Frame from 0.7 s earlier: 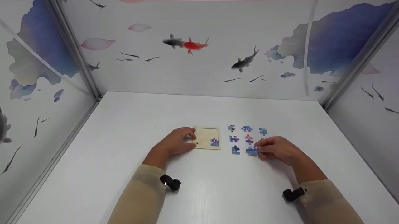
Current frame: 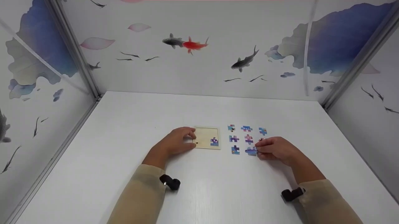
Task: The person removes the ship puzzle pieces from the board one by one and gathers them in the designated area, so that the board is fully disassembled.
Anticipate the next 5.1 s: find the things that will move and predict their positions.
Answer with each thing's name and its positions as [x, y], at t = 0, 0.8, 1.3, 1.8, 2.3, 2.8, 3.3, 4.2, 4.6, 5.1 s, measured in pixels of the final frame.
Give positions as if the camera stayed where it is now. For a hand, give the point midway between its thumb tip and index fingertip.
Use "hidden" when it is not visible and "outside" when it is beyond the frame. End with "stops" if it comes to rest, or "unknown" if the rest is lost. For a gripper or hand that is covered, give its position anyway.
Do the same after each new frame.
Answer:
blue and purple corner puzzle piece: [214, 142] [214, 142] [214, 142] [214, 142] [214, 142] [214, 142] [214, 143] [215, 141] [227, 140] [255, 146]
right hand: [258, 147] [259, 144] [247, 143] [227, 133] [218, 131] [218, 138] [218, 139] [220, 136] [232, 135] [258, 141]

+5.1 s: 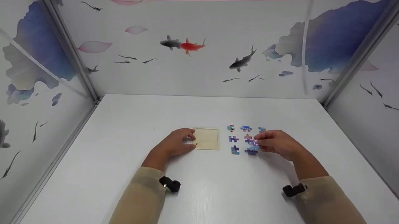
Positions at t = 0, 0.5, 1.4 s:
blue and purple corner puzzle piece: [254, 146] [268, 152] [267, 152]
right hand: [258, 141] [270, 146] [268, 144]

